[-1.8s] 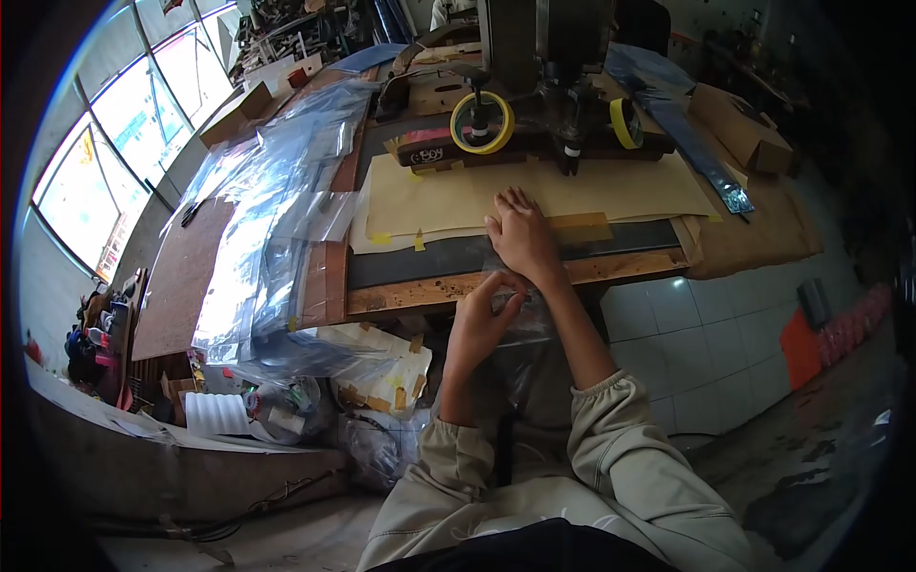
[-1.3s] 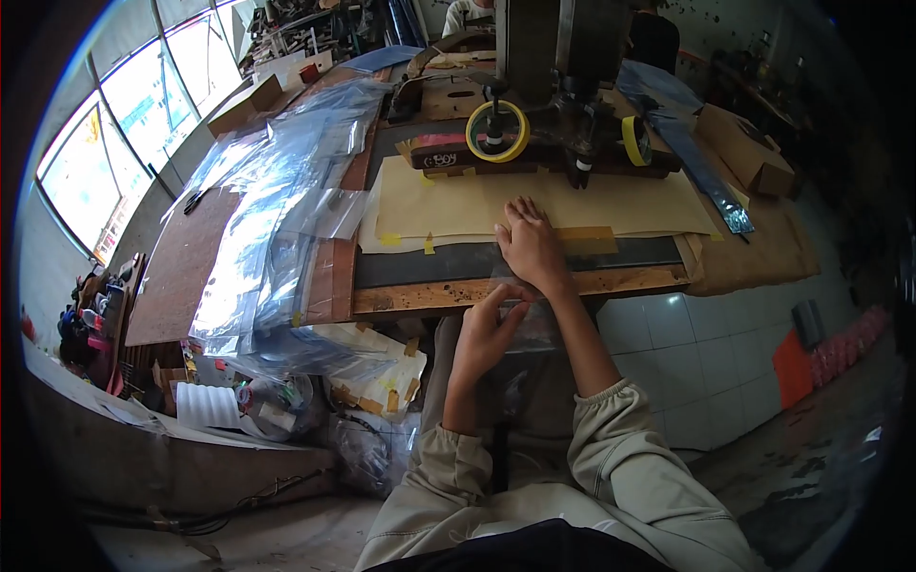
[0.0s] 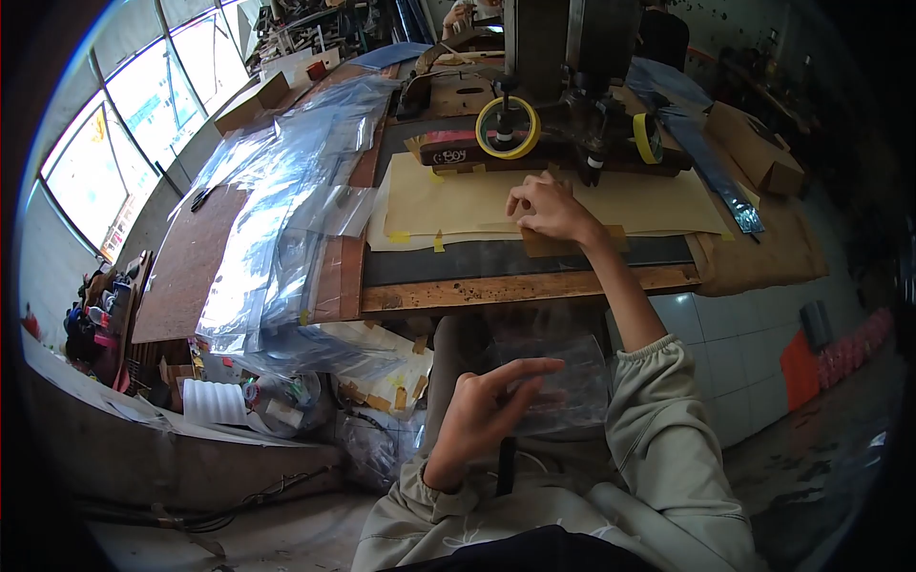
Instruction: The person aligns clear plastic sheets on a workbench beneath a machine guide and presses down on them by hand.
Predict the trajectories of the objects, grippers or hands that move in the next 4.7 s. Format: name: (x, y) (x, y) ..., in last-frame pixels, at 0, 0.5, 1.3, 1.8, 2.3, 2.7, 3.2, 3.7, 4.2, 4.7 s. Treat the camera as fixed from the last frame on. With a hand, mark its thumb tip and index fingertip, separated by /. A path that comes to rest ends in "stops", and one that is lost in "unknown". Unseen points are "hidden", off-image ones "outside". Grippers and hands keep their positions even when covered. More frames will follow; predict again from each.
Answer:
clear plastic sheets: (551, 386) (556, 373) (549, 303) (546, 295) stops
left hand: (536, 381)/(554, 362) (539, 362)/(553, 344) (528, 288)/(534, 277) (530, 294)/(536, 279) (532, 286)/(538, 276) (529, 285)/(535, 276) (529, 285)/(535, 276) (526, 288)/(529, 279) stops
right hand: (525, 223)/(514, 206) (526, 256)/(528, 242) (528, 195)/(527, 187) (517, 207)/(530, 189) (511, 206)/(529, 186) (510, 204)/(528, 183) (511, 206)/(529, 185) (512, 203)/(530, 182) (520, 206)/(528, 203) (522, 206)/(527, 203)

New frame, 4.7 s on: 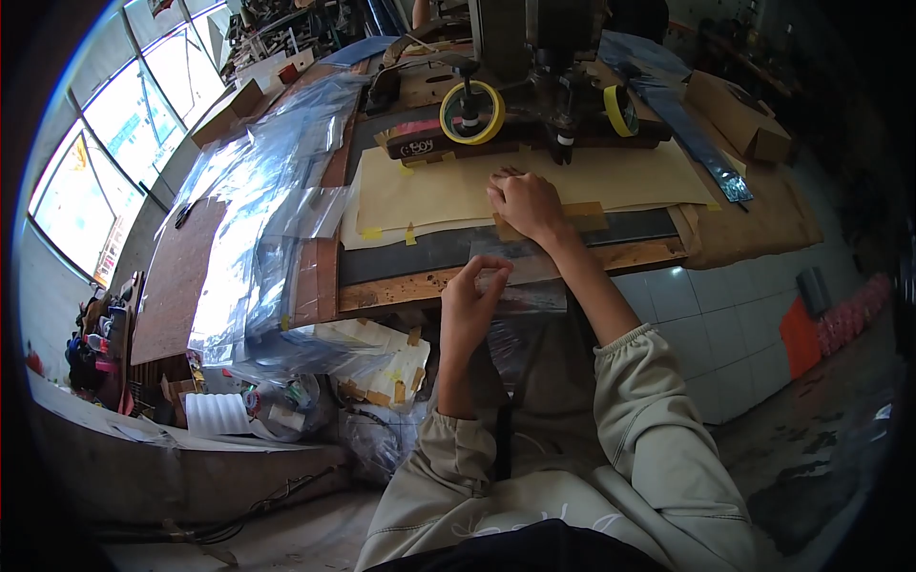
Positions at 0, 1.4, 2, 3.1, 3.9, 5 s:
clear plastic sheets: (521, 277) (519, 279) (520, 279) (544, 281) (563, 342) (658, 305)
left hand: (504, 273)/(503, 267) (504, 273)/(503, 267) (504, 273)/(504, 266) (504, 271)/(514, 265) (556, 367)/(545, 333) (452, 167)/(403, 149)
right hand: (493, 190)/(499, 187) (493, 189)/(498, 186) (492, 189)/(498, 186) (583, 251)/(574, 276) (599, 348)/(605, 305) (731, 259)/(724, 254)

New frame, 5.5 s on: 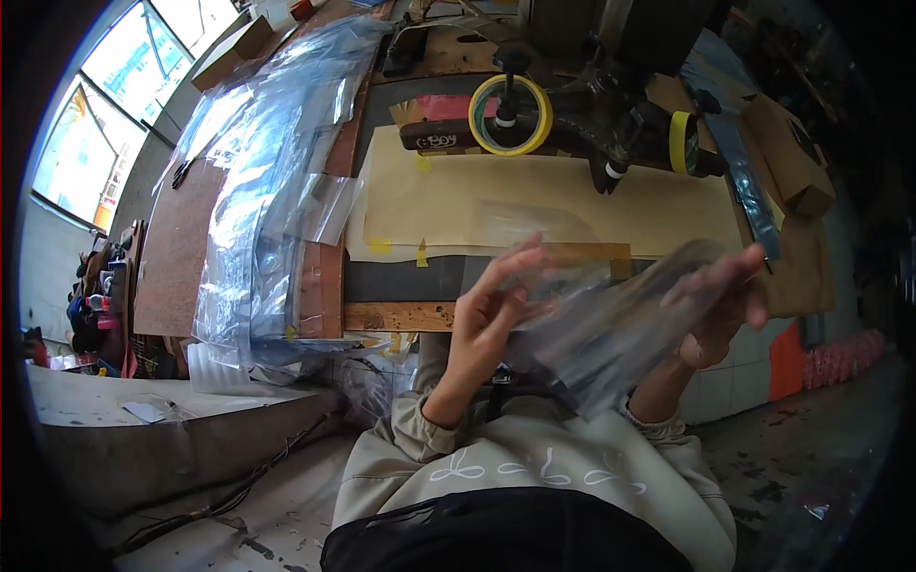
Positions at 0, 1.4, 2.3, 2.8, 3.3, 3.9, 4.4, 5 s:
clear plastic sheets: (618, 329) (580, 331) (570, 216) (578, 261) (573, 266) (389, 384) (564, 394) (616, 399)
single clear plastic sheet: (518, 250) hidden hidden hidden hidden (203, 317) (260, 454) (519, 377)
left hand: (522, 291)/(538, 251) (571, 383)/(551, 337) (551, 222)/(542, 173) (554, 246)/(537, 207) (547, 224)/(551, 217) (175, 293)/(179, 284) (210, 425)/(218, 435) (481, 349)/(536, 329)
right hand: (700, 328)/(761, 293) (639, 318)/(642, 308) (574, 330)/(583, 324) (616, 269)/(607, 264) (621, 249)/(602, 241) (505, 407)/(497, 399) (627, 379)/(627, 374) (616, 441)/(596, 437)

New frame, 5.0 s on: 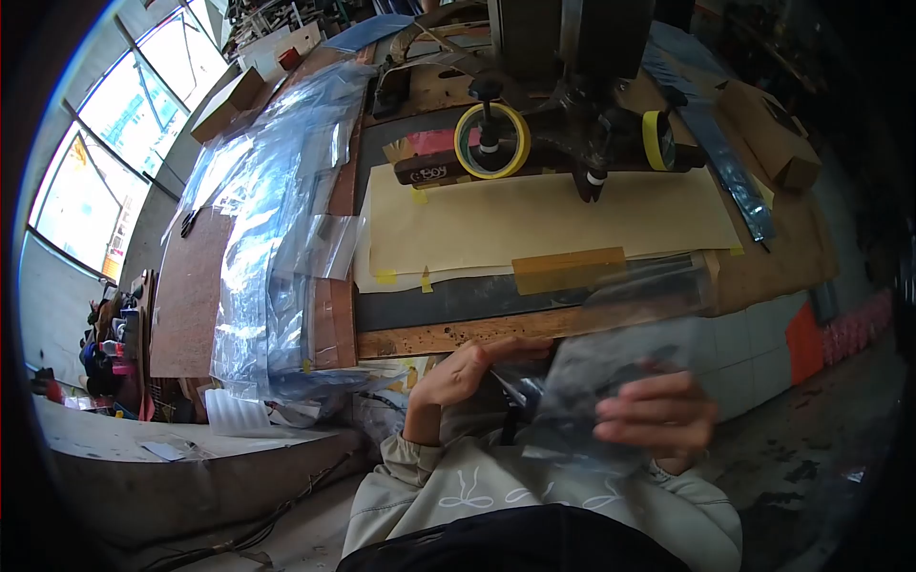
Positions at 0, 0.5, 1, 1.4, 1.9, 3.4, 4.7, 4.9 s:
clear plastic sheets: (618, 386) (573, 363) (543, 295) (543, 299) (532, 286) (541, 268) (592, 252) (536, 270)
left hand: (486, 358)/(539, 337) (509, 390)/(521, 345) (524, 381)/(520, 362) (518, 361)/(505, 321) (422, 309)/(416, 233) (558, 431)/(550, 416) (556, 368)/(544, 331) (553, 363)/(544, 335)
right hand: (625, 427)/(604, 425) (561, 498)/(552, 499) (584, 341)/(594, 330) (588, 335)/(593, 319) (582, 331)/(579, 312) (580, 323)/(578, 309) (614, 320)/(626, 297) (591, 335)/(619, 284)

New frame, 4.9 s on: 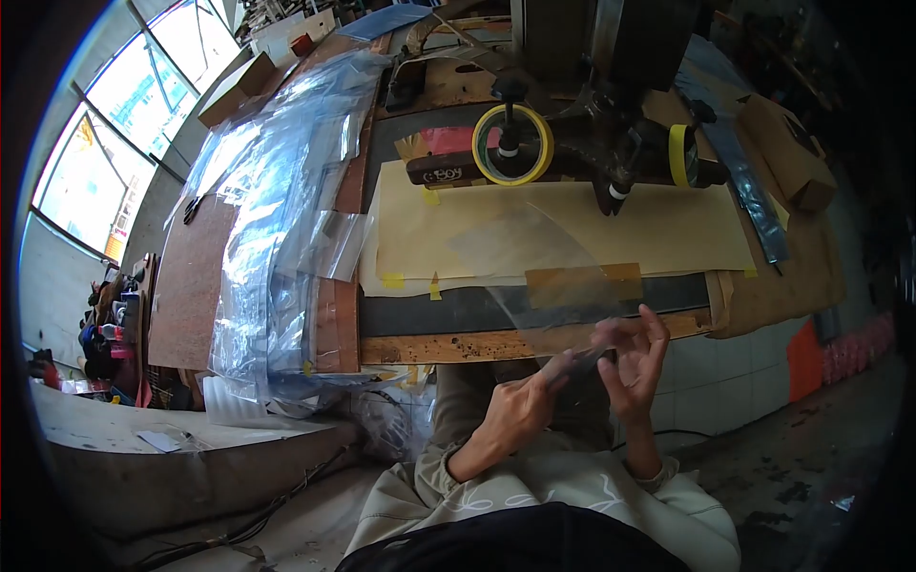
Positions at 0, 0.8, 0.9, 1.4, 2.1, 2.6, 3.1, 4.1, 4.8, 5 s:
clear plastic sheets: (551, 286) (501, 278) (506, 277) (569, 273) (553, 293) (551, 291) (554, 292) (550, 279) stops
left hand: (561, 381)/(556, 355) (480, 383)/(422, 334) (490, 371)/(432, 320) (546, 355)/(525, 308) (541, 389)/(503, 331) (542, 368)/(518, 314) (511, 254)/(510, 224) stops
right hand: (603, 357)/(637, 307) (564, 391)/(560, 371) (561, 398)/(557, 375) (582, 386)/(581, 377) (533, 249)/(526, 212) (529, 247)/(527, 227) stops

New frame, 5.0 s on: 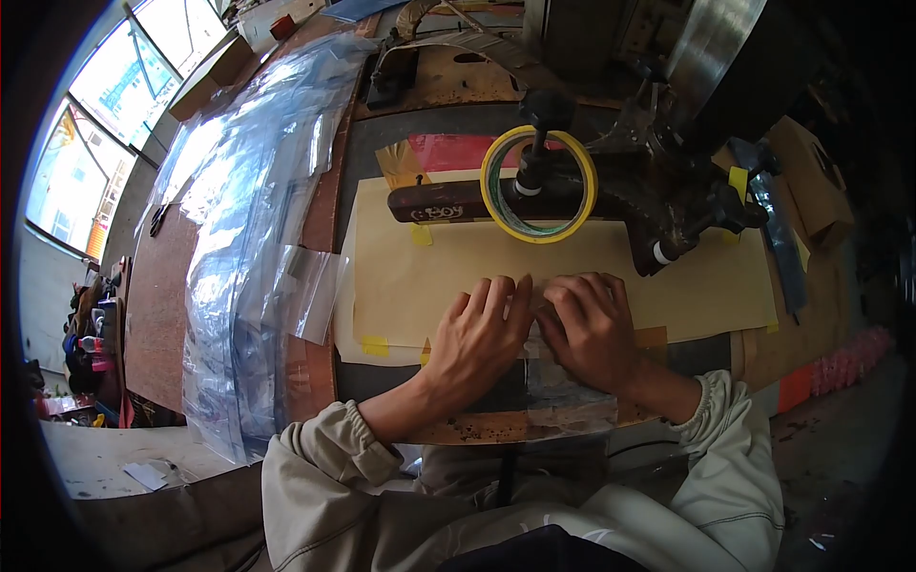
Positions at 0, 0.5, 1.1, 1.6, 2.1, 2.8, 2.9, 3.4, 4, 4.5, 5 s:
clear plastic sheets: (570, 365) (569, 365) (569, 364) (568, 363) (569, 364) (568, 364) (568, 364) (567, 364) (570, 365) (571, 372) (570, 400)
left hand: (521, 319)/(522, 279) (521, 322)/(525, 284) (520, 321)/(525, 285) (521, 321)/(524, 281) (521, 321)/(526, 285) (505, 313)/(521, 282) (511, 308)/(521, 285) (511, 288)/(510, 274) (519, 315)/(523, 300) (519, 314)/(535, 294) (541, 359)/(539, 297)

